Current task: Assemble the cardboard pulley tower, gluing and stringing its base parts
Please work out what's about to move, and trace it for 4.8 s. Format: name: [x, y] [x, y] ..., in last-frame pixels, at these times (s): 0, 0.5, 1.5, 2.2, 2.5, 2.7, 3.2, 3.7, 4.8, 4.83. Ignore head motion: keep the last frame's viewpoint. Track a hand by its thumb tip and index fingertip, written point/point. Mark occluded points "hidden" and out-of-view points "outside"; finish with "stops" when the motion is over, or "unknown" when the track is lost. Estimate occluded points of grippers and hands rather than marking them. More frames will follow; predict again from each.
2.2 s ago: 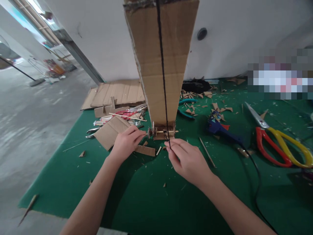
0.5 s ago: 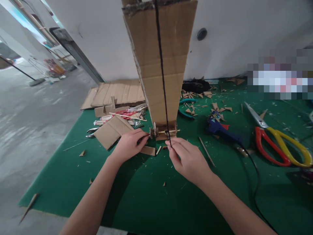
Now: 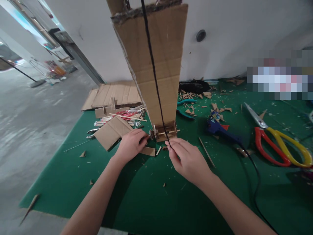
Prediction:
blue hot glue gun: [218, 129] [218, 129] [228, 121] [181, 155] stops
black string: [155, 78] [153, 76] [154, 73] [150, 71] [150, 72] [150, 72] [150, 71] [149, 71] [153, 70] [153, 70]
left hand: [146, 138]/[145, 141] [156, 146]/[161, 133] [158, 144]/[161, 144] [155, 141]/[157, 140] [155, 141]/[158, 141] [155, 141]/[158, 141] [155, 141]/[159, 140] [156, 143]/[159, 139] [147, 139]/[149, 139] [147, 138]/[149, 139]
right hand: [171, 150]/[165, 145] [168, 153]/[163, 147] [222, 129]/[225, 121] [185, 166]/[181, 156] [184, 164]/[181, 157] [185, 164]/[183, 159] stops

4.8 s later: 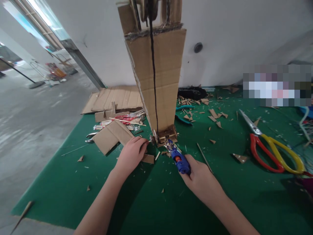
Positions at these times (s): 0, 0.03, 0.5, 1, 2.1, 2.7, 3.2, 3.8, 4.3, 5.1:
blue hot glue gun: [179, 159] [179, 159] [181, 159] [182, 159] [183, 156] [184, 156] [183, 158] [183, 158] [182, 159] [219, 137]
right hand: [182, 168]/[181, 166] [182, 168]/[181, 166] [182, 168]/[183, 167] [181, 166]/[182, 165] [181, 164]/[183, 164] [181, 165]/[183, 165] [181, 166]/[182, 165] [181, 166]/[182, 165] [181, 167]/[181, 164] [223, 145]/[230, 131]

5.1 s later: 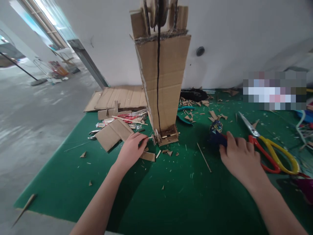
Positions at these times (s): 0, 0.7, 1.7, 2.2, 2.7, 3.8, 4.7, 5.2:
black string: [158, 82] [160, 82] [162, 84] [164, 83] [168, 83] [171, 87] [171, 86] [166, 85]
left hand: [147, 139]/[149, 139] [149, 139]/[151, 139] [148, 140]/[150, 141] [150, 141]/[152, 142] [152, 143]/[153, 145] [152, 143]/[151, 149] [152, 143]/[152, 145] [153, 144]/[151, 147]
right hand: [222, 145]/[229, 132] [164, 138]/[164, 140] [178, 146]/[175, 147] [176, 145]/[174, 145] [176, 143]/[175, 144] [175, 142]/[179, 143] [179, 139]/[182, 140] [177, 139]/[180, 141]

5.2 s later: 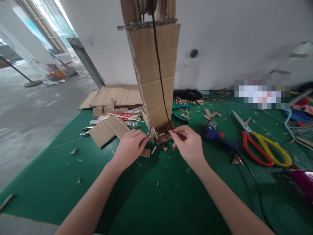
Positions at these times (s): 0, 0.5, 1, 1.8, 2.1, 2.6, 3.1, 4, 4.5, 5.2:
cardboard pulley tower: [156, 68] [159, 68] [162, 69] [161, 69] [162, 70] [162, 70] [162, 69] [164, 70] [164, 71] [161, 70]
black string: [160, 74] [163, 75] [168, 75] [166, 76] [166, 76] [166, 76] [167, 75] [167, 77] [168, 76] [164, 76]
right hand: [172, 132]/[175, 134] [171, 132]/[173, 134] [171, 133]/[171, 135] [171, 132]/[172, 134] [169, 134]/[169, 135] [173, 131]/[172, 132] [171, 133]/[170, 133] [172, 131]/[171, 134] [174, 131]/[172, 133] [170, 136]/[166, 130]

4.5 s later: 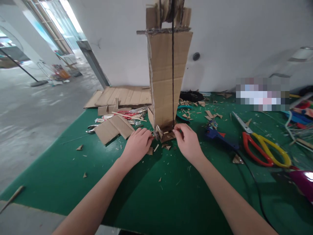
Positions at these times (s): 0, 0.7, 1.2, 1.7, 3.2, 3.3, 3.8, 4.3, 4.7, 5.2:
left hand: [151, 138]/[150, 140] [152, 138]/[151, 141] [153, 139]/[151, 142] [153, 139]/[151, 141] [149, 133]/[153, 125] [161, 136]/[161, 128] [165, 133]/[164, 133] [168, 137]/[167, 127] [167, 133]/[167, 134] [165, 133]/[167, 133]
right hand: [176, 130]/[174, 132] [173, 135]/[168, 129] [173, 133]/[169, 130] [173, 132]/[171, 131] stops

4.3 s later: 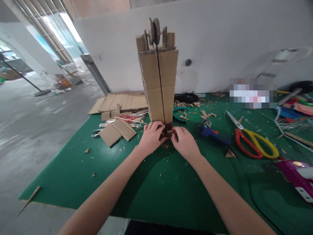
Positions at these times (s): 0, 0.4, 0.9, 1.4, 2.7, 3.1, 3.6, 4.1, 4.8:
blue hot glue gun: [211, 134] [211, 134] [211, 134] [211, 134] [211, 134] [211, 134] [211, 134] [207, 132] [183, 148]
left hand: [166, 137]/[165, 128] [164, 133]/[165, 134] [163, 133]/[165, 133] [164, 132]/[164, 133] [163, 131]/[162, 132] [158, 139]/[157, 126] [145, 135]/[146, 137] [146, 134]/[147, 135] [147, 136]/[147, 138]
right hand: [174, 134]/[171, 131] [174, 134]/[171, 131] [174, 134]/[170, 131] [174, 134]/[170, 131] [173, 134]/[170, 131] [174, 135]/[170, 131] [175, 135]/[173, 128] [210, 137]/[213, 133] [186, 152]/[185, 150]

